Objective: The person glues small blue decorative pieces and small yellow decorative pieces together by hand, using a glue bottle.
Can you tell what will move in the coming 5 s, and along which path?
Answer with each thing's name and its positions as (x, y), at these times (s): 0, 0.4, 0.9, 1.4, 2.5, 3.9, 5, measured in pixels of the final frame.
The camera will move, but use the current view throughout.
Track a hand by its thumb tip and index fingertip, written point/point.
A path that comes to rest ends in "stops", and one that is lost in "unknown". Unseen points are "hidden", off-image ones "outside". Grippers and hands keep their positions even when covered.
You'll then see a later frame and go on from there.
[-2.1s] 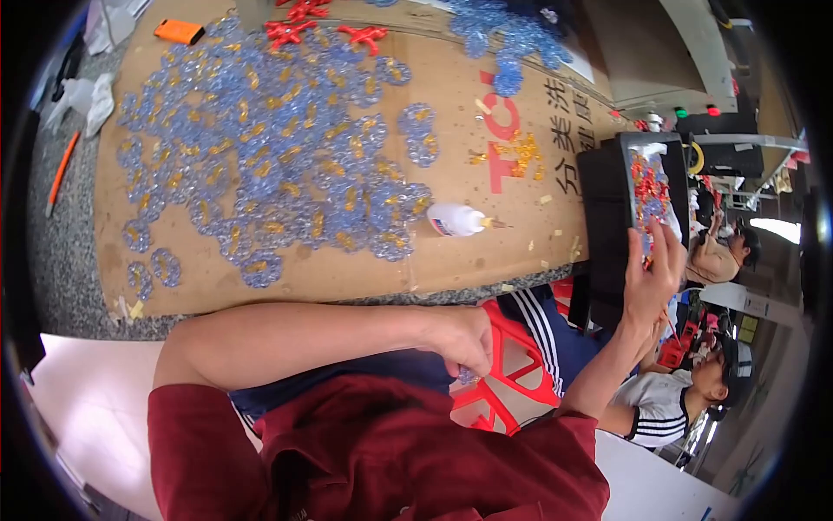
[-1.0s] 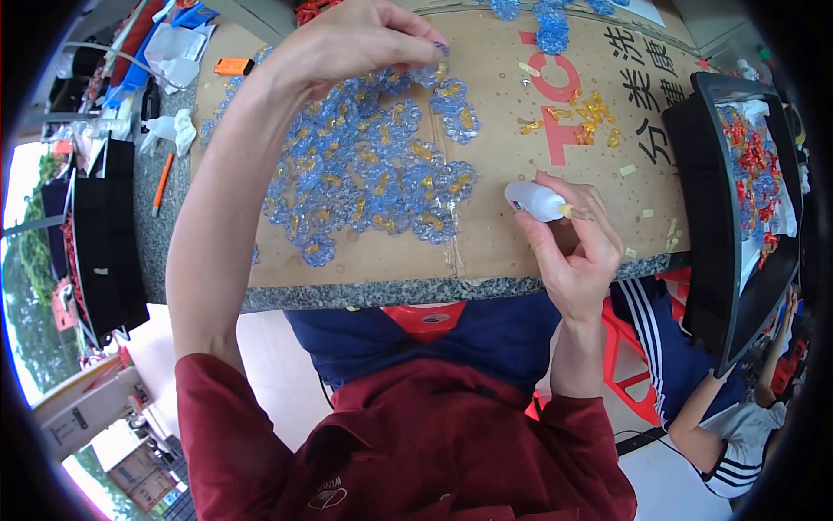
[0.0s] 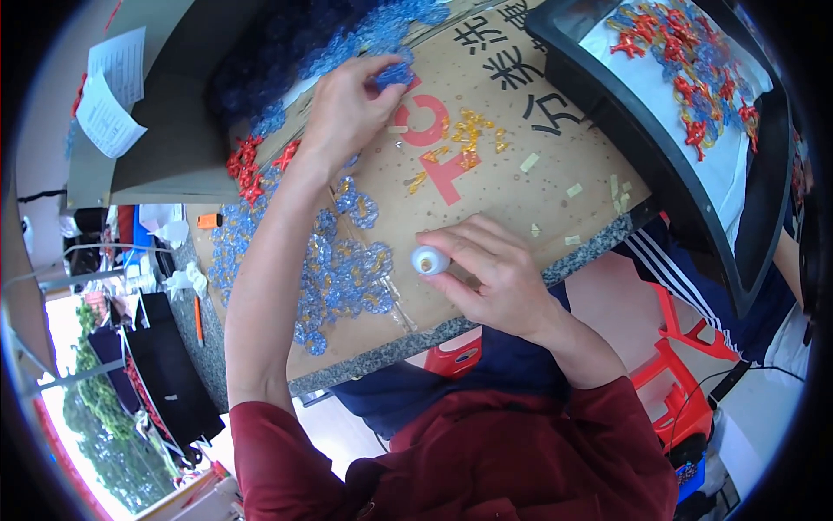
white glue bottle: (429, 259) (479, 229) (491, 203) (482, 206) (515, 282) (474, 277) (430, 265)
round blue decorative piece: (392, 76) (391, 193) (409, 226) (405, 225) (432, 307) (422, 317) (439, 327)
round blue decorative piece: (396, 76) (396, 192) (414, 229) (416, 231) (398, 252) stops
round blue decorative piece: (401, 74) (405, 188) (421, 223) (431, 220) stops
left hand: (407, 88)/(398, 60) (398, 208)/(392, 169) (405, 236)/(401, 209) (411, 233)/(399, 204) (417, 315)/(420, 285) (409, 325)/(411, 300) (423, 333)/(428, 308)
right hand: (435, 273)/(430, 242) (463, 253)/(474, 218) (468, 226)/(482, 187) (442, 224)/(460, 188) (477, 308)/(491, 257) (477, 286)/(474, 254) (521, 268)/(513, 251)

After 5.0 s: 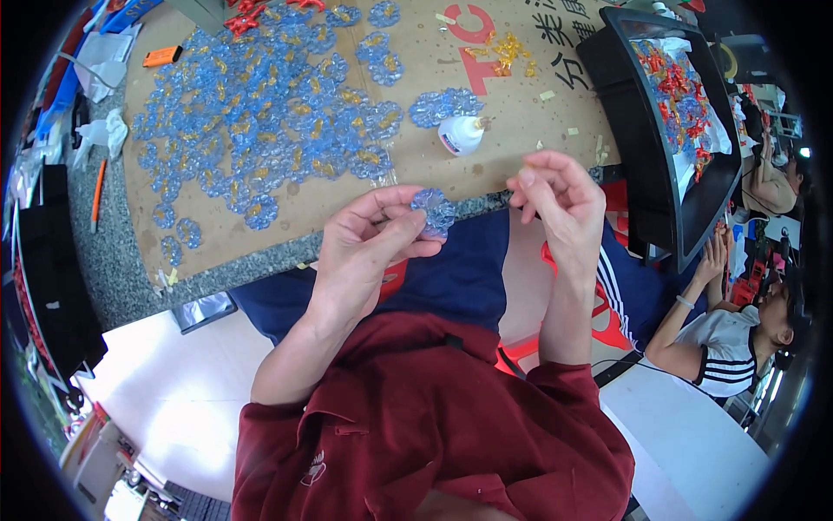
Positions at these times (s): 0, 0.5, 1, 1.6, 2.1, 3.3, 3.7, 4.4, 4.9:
white glue bottle: (461, 134) (461, 134) (461, 134) (461, 134) (461, 134) (461, 134) (461, 134) (542, 153) (492, 192)
round blue decorative piece: (432, 212) (437, 219) (438, 219) (440, 219) (435, 228) (427, 221) (425, 180) (431, 159) (431, 159)
round blue decorative piece: (429, 109) (429, 109) (429, 109) (429, 109) (429, 109) (429, 109) (429, 109) (451, 106) (430, 200)
small yellow decorative piece: hidden (467, 213) (445, 214) (447, 221) (441, 225) (434, 225) (425, 186) (428, 169) (431, 156)
left hand: (414, 214)/(422, 190) (425, 221)/(431, 196) (426, 223)/(431, 198) (427, 227)/(431, 201) (427, 229)/(434, 208) (424, 219)/(434, 208) (412, 185)/(415, 165) (443, 122)/(446, 96) (417, 211)/(416, 175)
right hand: (529, 174)/(522, 158) (477, 223)/(479, 202) (455, 233)/(459, 213) (453, 236)/(459, 216) (454, 245)/(459, 228) (452, 249)/(450, 224) (468, 203)/(487, 167) (514, 158)/(535, 134) (461, 207)/(480, 161)

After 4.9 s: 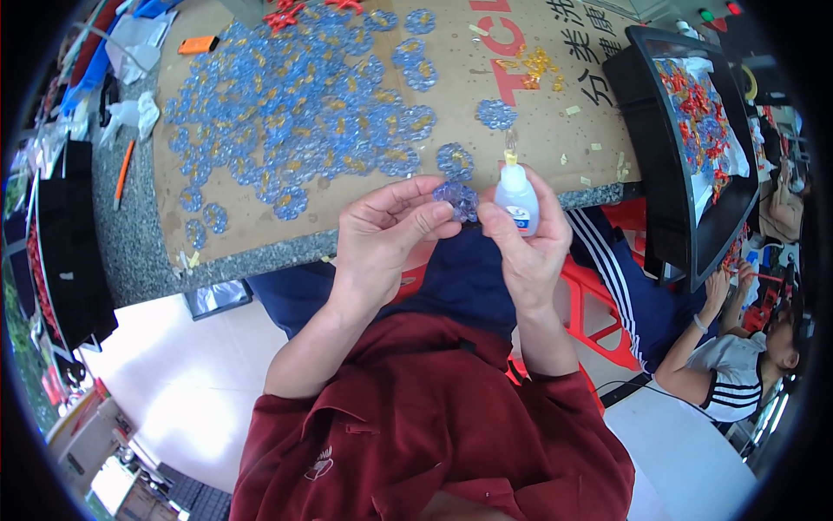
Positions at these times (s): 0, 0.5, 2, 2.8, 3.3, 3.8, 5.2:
white glue bottle: (515, 198) (502, 246) (480, 136) stops
round blue decorative piece: (456, 202) (433, 197) (452, 219) (465, 225) stops
small yellow decorative piece: hidden hidden hidden (486, 219) (490, 220) (491, 221) (468, 227)
left hand: (442, 212)/(443, 178) (416, 205)/(415, 176) (433, 220)/(437, 196) (450, 226)/(452, 202) (448, 228)/(453, 205) (448, 230)/(452, 207) (453, 234)/(457, 209)
right hand: (484, 211)/(505, 168) (477, 251)/(503, 212) (537, 98)/(544, 77) (494, 231)/(503, 214) (500, 235)/(505, 215) (502, 238)/(507, 218) (476, 246)/(485, 227)

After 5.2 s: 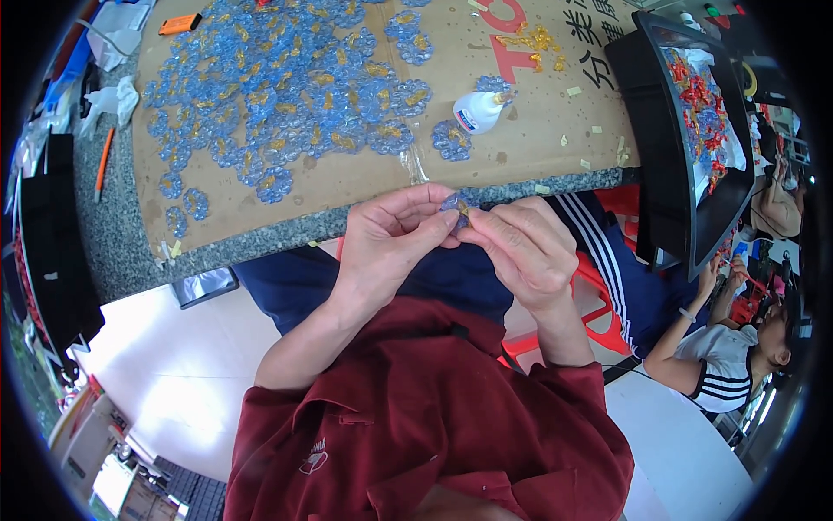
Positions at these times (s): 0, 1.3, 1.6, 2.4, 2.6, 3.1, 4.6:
white glue bottle: (478, 112) (478, 112) (478, 112) (478, 112) (478, 112) (478, 112) (555, 170)
round blue decorative piece: (457, 211) (459, 208) (456, 209) (458, 208) (459, 212) (448, 209) (447, 105)
round blue decorative piece: (492, 89) (492, 89) (492, 89) (492, 89) (492, 89) (492, 89) (508, 159)
left hand: (447, 216)/(451, 189) (453, 209)/(462, 186) (450, 210)/(457, 184) (452, 211)/(461, 187) (451, 208)/(460, 190) (436, 205)/(448, 187) (492, 168)/(513, 124)
right hand: (471, 229)/(482, 210) (479, 225)/(484, 208) (474, 227)/(481, 208) (484, 228)/(485, 210) (482, 236)/(480, 217) (470, 227)/(477, 206) (529, 168)/(547, 138)

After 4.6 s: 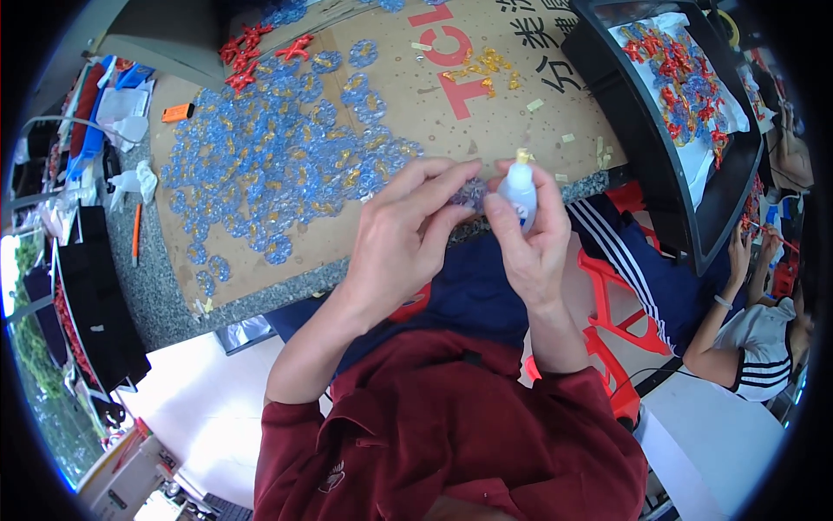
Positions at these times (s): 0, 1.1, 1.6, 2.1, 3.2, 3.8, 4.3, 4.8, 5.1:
white glue bottle: (518, 195) (466, 265) (481, 252) (457, 134) (449, 136) stops
round blue decorative piece: (469, 195) (395, 226) (398, 225) (410, 234) (422, 228) (420, 234) (429, 241) (427, 237) (419, 205)
small yellow decorative piece: hidden hidden hidden hidden (432, 224) (424, 228) (434, 239) (428, 216) (425, 203)
left hand: (459, 206)/(468, 160) (386, 229)/(383, 210) (390, 228)/(388, 208) (398, 237)/(399, 211) (415, 235)/(416, 208) (418, 235)/(424, 213) (426, 244)/(434, 223) (424, 241)/(433, 222) (411, 205)/(414, 186)
right hand: (494, 199)/(510, 164) (440, 271)/(457, 230) (452, 261)/(469, 218) (446, 149)/(454, 115) (450, 238)/(450, 218) (447, 246)/(443, 226) (457, 262)/(449, 242) (456, 256)/(447, 241) (452, 223)/(464, 193)

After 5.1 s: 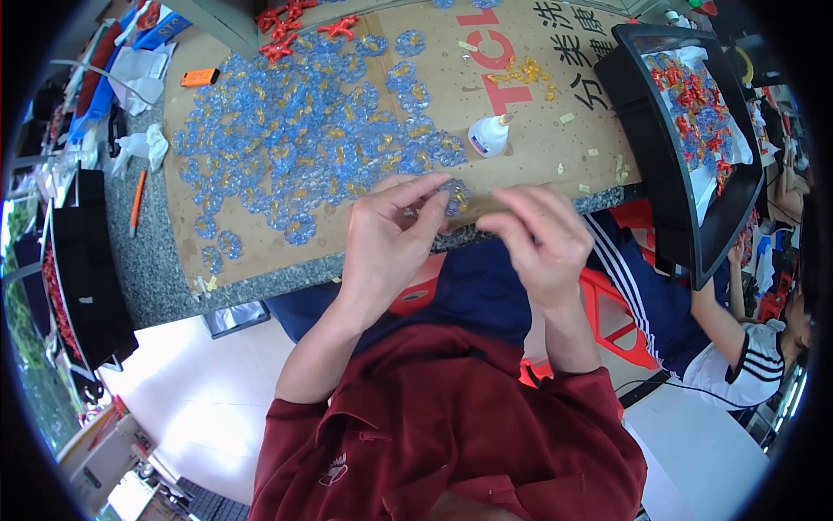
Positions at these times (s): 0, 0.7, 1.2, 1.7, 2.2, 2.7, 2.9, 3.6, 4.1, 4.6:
white glue bottle: (489, 135) (498, 139) (545, 190) (515, 212) (518, 254) (503, 257) (503, 255) (505, 148) (520, 239) (502, 248)
round blue decorative piece: hidden outside (454, 164) (461, 227) (436, 213) (434, 212) (434, 212) (444, 223) (432, 209) (429, 208)
left hand: (443, 198)/(447, 180) outside (437, 163)/(441, 139) (457, 235)/(454, 196) (421, 217)/(421, 190) (422, 216)/(421, 191) (419, 215)/(418, 189) (430, 223)/(431, 201) (419, 210)/(417, 189) (415, 211)/(412, 190)
right hand: (482, 219)/(499, 191) (491, 156)/(504, 132) (519, 200)/(538, 163) (476, 217)/(499, 183) (490, 256)/(518, 220) (478, 260)/(500, 225) (478, 260)/(500, 224) (494, 164)/(510, 133) (492, 244)/(514, 205) (483, 254)/(501, 218)

